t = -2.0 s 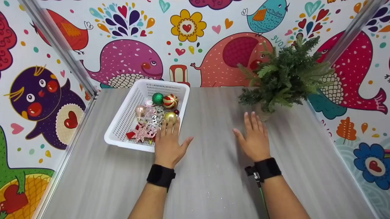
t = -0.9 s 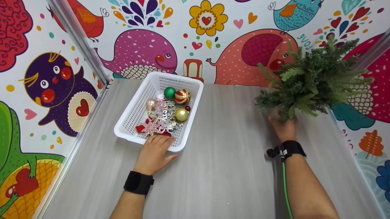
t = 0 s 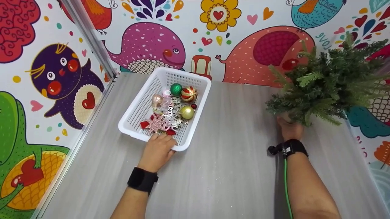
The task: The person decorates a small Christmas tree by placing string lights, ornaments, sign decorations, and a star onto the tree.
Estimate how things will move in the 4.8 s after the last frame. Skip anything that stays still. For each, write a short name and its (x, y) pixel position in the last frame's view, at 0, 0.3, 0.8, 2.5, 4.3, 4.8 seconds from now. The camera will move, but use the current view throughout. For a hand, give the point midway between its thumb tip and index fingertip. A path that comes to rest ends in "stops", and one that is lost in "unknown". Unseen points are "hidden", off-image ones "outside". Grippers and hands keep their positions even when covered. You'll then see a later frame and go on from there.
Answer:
white plastic basket: (166, 108) (166, 109) (167, 109) (167, 123) (164, 121) (163, 121)
small Christmas tree: (326, 85) (326, 86) (323, 94) (290, 117) (277, 117) (274, 117)
left hand: (175, 151) (176, 151) (183, 152) (186, 169) (183, 167) (182, 169)
right hand: (285, 117) (283, 120) (281, 128) (265, 151) (246, 152) unknown

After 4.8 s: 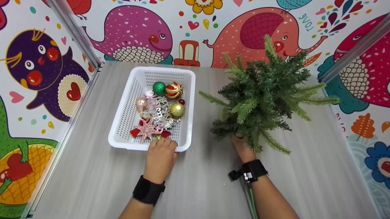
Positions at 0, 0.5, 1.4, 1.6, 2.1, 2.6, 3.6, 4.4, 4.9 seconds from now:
clear string lights: (160, 108) (160, 108) (164, 108) (165, 108) (164, 105) (161, 103) (197, 126) (223, 165) (221, 169)
left hand: (175, 152) (177, 131) (171, 117) (170, 118) (164, 117) (159, 103) (196, 127) (219, 167) (226, 166)

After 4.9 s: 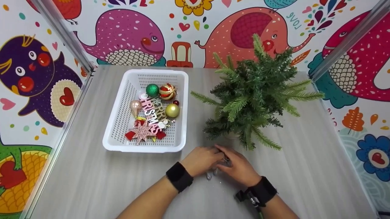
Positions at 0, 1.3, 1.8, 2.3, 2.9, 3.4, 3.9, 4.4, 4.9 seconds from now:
white plastic basket: (147, 109) (147, 109) (147, 109) (142, 106) stops
clear string lights: (216, 167) (226, 149) (232, 153) (237, 152) (234, 156) (236, 154) (237, 155) (238, 152) (251, 151)
left hand: (222, 164) (201, 155) (182, 161) (171, 157) (167, 155) (168, 156) (176, 158) (181, 155) (188, 155)
right hand: (216, 158) (239, 146) (267, 148) (292, 148) (305, 148) (283, 144) (240, 144) (278, 151) (314, 141)

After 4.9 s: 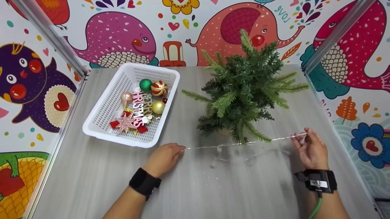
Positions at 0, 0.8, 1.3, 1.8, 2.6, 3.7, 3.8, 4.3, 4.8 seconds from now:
clear string lights: (245, 146) (257, 149) (268, 155) (272, 152) (275, 156) (273, 132) (272, 130) (265, 136) (260, 136)
left hand: (184, 153) (176, 152) (169, 153) (176, 156) (218, 158) (201, 105) (197, 96) (194, 91) (198, 89)
right hand: (307, 132) (326, 140) (342, 146) unknown

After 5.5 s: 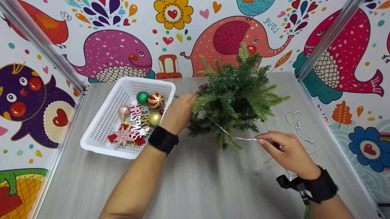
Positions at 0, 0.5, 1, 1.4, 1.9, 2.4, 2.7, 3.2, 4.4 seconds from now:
clear string lights: (251, 139) (255, 139) (263, 141) (277, 139) (277, 137) (277, 138) (278, 141) (286, 136) (297, 131)
left hand: (192, 104) (196, 104) (196, 106) (197, 107) (199, 110) (189, 111) (211, 128) (285, 150) (271, 150)
right hand: (257, 145) (261, 145) (275, 150) (295, 148) (293, 141) (291, 140) (292, 140) (289, 142) (308, 118)

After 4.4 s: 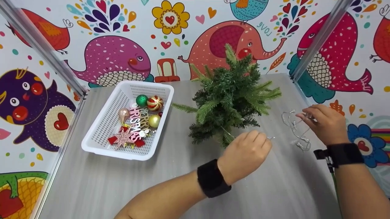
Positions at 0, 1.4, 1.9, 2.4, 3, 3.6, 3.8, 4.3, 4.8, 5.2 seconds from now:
clear string lights: (291, 128) (287, 112) (287, 105) (294, 93) (280, 92) (272, 112) (262, 125) (259, 127) (264, 127) (263, 123)
left hand: (266, 145) (239, 141) (234, 138) (237, 137) (234, 132) (176, 39) (186, 40) (211, 50) (224, 55) (219, 58)
right hand: (301, 116) (318, 90) unknown

